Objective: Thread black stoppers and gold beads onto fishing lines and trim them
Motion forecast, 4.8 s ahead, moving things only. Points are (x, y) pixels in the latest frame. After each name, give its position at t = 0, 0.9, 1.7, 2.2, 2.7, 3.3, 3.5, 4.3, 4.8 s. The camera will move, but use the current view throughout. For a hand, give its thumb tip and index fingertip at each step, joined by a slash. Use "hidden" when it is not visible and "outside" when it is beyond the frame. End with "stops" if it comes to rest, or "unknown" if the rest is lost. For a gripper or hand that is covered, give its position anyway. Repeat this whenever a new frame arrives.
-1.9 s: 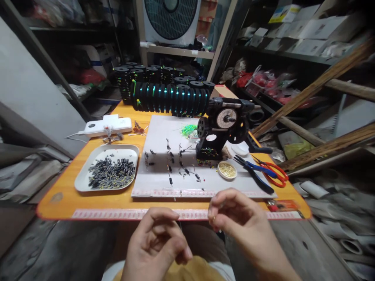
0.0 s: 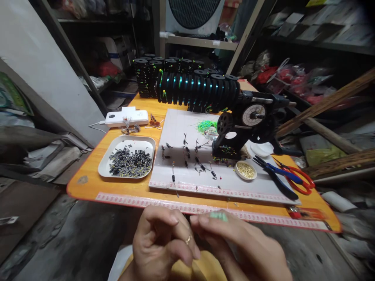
fishing line rig with black stoppers: (173, 178) (182, 177) (187, 184) (187, 194) (189, 196) (190, 192) (191, 193) (168, 181) (171, 204)
left hand: (186, 252)/(174, 224) (194, 239)/(197, 242) (191, 236)/(199, 237) (202, 240)/(199, 223) (201, 253)/(201, 225) (198, 247)/(205, 219) (198, 243)/(217, 230) (149, 191)/(149, 177) (175, 211)/(182, 181)
right hand: (206, 245)/(198, 225) (214, 241)/(204, 236) (225, 276)/outside (199, 254)/(216, 228) (200, 253)/(213, 224) (204, 239)/(210, 216) (199, 239)/(209, 215) (177, 212)/(166, 212) (184, 207)/(177, 210)

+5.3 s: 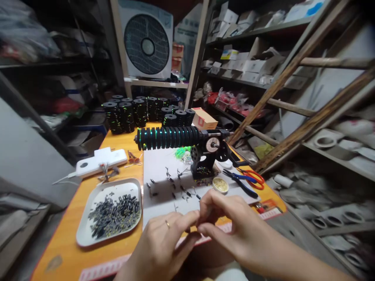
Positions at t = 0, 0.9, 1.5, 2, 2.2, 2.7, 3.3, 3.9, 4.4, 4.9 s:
fishing line rig with black stoppers: (196, 226) (197, 229) (194, 221) (192, 221) (192, 220) (192, 220) (193, 220) (189, 219) (193, 224) (185, 221)
left hand: (193, 235)/(200, 220) (192, 234)/(201, 242) (191, 227)/(197, 229) (186, 226)/(193, 231) (185, 226)/(192, 230) (188, 226)/(196, 225) (188, 223)/(195, 226) (188, 223)/(191, 229) (192, 231)/(196, 229) (188, 227)/(186, 227)
right hand: (205, 225)/(206, 225) (224, 240)/(207, 232) (211, 224)/(201, 222) (208, 219)/(204, 227) (206, 219)/(206, 227) (205, 224)/(197, 226) (203, 220)/(197, 222) (197, 231)/(194, 237) (200, 225)/(196, 232) (194, 221)/(190, 226)

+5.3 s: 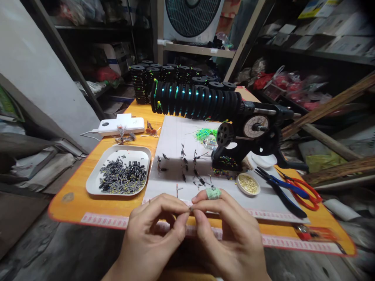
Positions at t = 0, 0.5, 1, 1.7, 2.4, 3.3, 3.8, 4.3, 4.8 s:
fishing line rig with black stoppers: (189, 208) (176, 198) (175, 200) (178, 200) (181, 200) (188, 186) (183, 181) (164, 179) (163, 179)
left hand: (185, 215)/(189, 220) (181, 219)/(190, 209) (178, 217)/(186, 225) (186, 223)/(188, 229) (188, 220)/(185, 227) (169, 219)/(187, 209) (167, 201)/(174, 203) (150, 198)/(152, 201) (146, 196)/(149, 200)
right hand: (200, 214)/(193, 212) (201, 216)/(195, 221) (198, 225)/(191, 232) (199, 225)/(193, 232) (202, 230)/(193, 219) (197, 210)/(194, 215) (190, 204)/(187, 207) (171, 201)/(167, 201) (167, 200)/(164, 201)

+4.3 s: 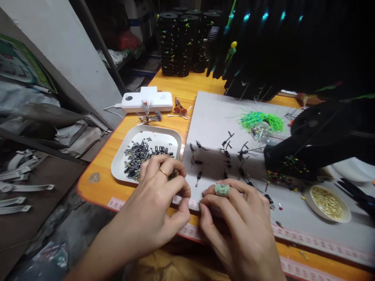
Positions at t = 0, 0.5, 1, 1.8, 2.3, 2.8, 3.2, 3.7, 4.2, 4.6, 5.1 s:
fishing line rig with black stoppers: (199, 176) (198, 175) (199, 176) (200, 177) (199, 176) (207, 178) stops
left hand: (181, 196)/(186, 202) (176, 193)/(181, 200) (177, 192)/(182, 200) (177, 191)/(182, 199) (176, 193)/(181, 201) (202, 204)/(208, 210) (197, 202)/(207, 209) (200, 204)/(211, 211) (174, 191)/(183, 197) (175, 190)/(180, 197) (200, 205)/(211, 215)
right hand: (207, 205)/(204, 205) (203, 202)/(199, 204) (213, 207)/(210, 207) (215, 207)/(213, 209) (216, 206)/(213, 208) (222, 208)/(218, 210) (222, 208)/(218, 211) (222, 210)/(218, 212) stops

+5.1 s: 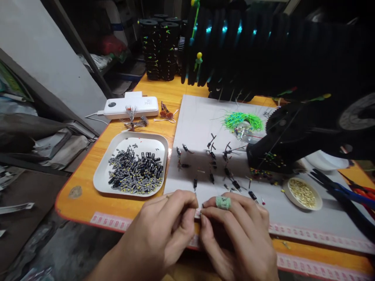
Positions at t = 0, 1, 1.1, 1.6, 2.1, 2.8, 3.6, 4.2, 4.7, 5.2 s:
red-handled scissors: (363, 195) (363, 195) (363, 195) (363, 195) (363, 195) (363, 195) (363, 195) (363, 195) (364, 195) outside
fishing line rig with black stoppers: (195, 183) (196, 184) (192, 183) (193, 183) (195, 189) (218, 237) (238, 252) (245, 247) (246, 246) (250, 262)
left hand: (187, 210)/(197, 219) (167, 204)/(174, 211) (167, 202)/(172, 209) (165, 202)/(168, 210) (179, 232)/(187, 245) outside outside/(268, 269) outside/(273, 280) outside/(260, 264) outside
right hand: (209, 213)/(205, 217) (207, 215)/(205, 217) (209, 216)/(206, 217) (208, 215)/(206, 218) (211, 223)/(207, 226) outside outside outside outside outside

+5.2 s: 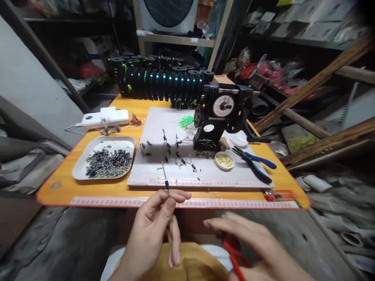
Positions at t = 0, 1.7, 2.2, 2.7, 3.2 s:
red-handled scissors: (234, 254) (269, 164) stops
fishing line rig with black stoppers: (167, 185) (159, 187) (151, 174) (158, 166) (162, 157)
left hand: (177, 194)/(184, 203) (166, 202)/(173, 213) (153, 189)/(166, 197) (147, 189)/(157, 191) (136, 136)/(140, 141)
right hand: (222, 268)/(210, 231) (267, 160)/(261, 159) (143, 175)/(142, 181) (151, 167)/(153, 182) (169, 167)/(166, 161)

